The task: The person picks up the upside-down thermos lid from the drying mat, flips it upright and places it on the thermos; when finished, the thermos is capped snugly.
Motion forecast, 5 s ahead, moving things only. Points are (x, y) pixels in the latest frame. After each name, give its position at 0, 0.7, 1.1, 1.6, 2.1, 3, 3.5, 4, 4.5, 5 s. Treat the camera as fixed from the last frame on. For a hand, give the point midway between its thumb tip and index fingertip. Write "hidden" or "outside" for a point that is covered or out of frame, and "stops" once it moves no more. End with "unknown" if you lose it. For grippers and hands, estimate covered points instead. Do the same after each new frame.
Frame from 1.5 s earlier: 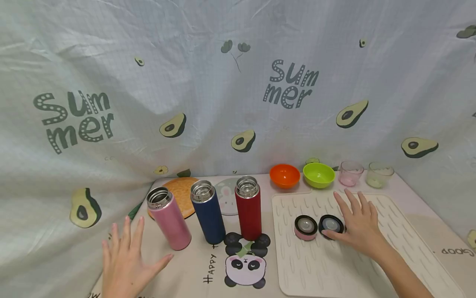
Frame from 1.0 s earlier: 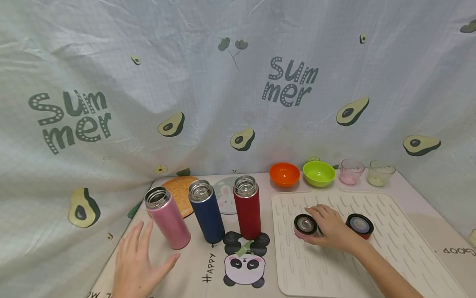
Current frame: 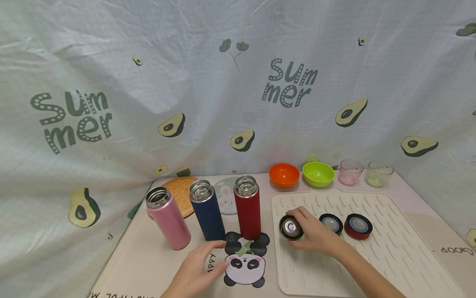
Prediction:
pink thermos lid with steel top: (291, 228) (267, 245) (264, 245) (256, 233) (261, 237) (233, 231) (196, 221) (157, 198) (147, 192) (153, 194)
left hand: (226, 252) (262, 241) (260, 239) (252, 232) (255, 238) (156, 224) (144, 206) (155, 202) (160, 203) (160, 202)
right hand: (284, 228) (259, 245) (258, 245) (260, 237) (255, 236) (226, 231) (189, 218) (151, 199) (144, 191) (148, 194)

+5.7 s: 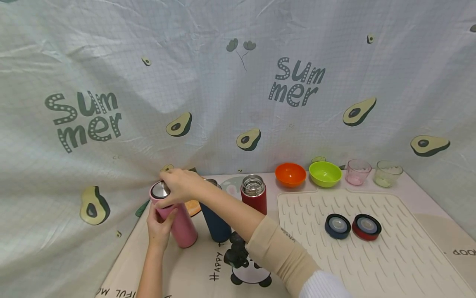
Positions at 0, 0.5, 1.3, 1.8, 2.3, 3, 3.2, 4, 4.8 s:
right hand: (157, 195) (157, 196) (151, 196) (149, 196) (147, 196) (153, 194) stops

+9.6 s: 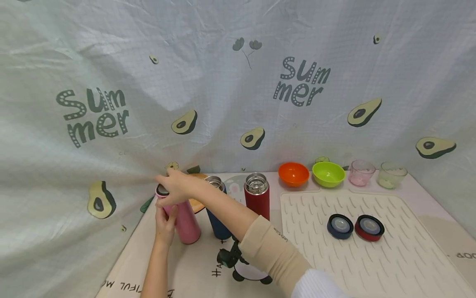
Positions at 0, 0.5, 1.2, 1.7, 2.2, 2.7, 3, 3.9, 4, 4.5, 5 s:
right hand: (152, 192) (156, 192) (159, 192) (159, 190) (163, 192) (161, 193) (157, 192) (161, 191) (163, 193) (163, 194) (168, 182)

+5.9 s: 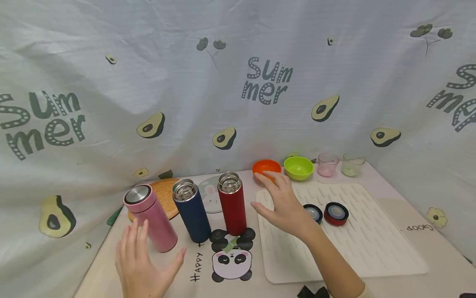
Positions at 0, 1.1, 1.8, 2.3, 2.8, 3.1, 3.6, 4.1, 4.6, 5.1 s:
navy blue thermos lid: (313, 214) (308, 216) (265, 244) (244, 250) (241, 245) (247, 249) (233, 219) (194, 187) (183, 186) (182, 187)
left hand: (162, 233) (239, 246) (248, 243) (242, 246) (239, 243) (244, 253) (194, 213) (178, 196) stops
right hand: (250, 190) (302, 213) (256, 245) (237, 251) (242, 243) (239, 248) (224, 219) (187, 188) (175, 184) (173, 186)

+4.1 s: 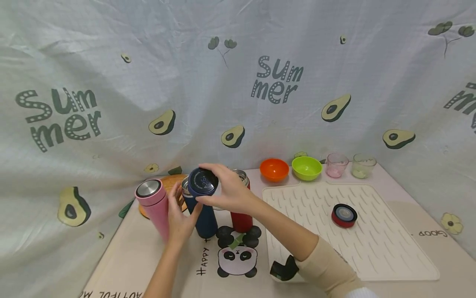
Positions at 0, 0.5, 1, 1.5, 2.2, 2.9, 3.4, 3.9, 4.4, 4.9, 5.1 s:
navy blue thermos lid: (203, 183) (192, 182) stops
right hand: (196, 184) (184, 180) (183, 182) (186, 177) stops

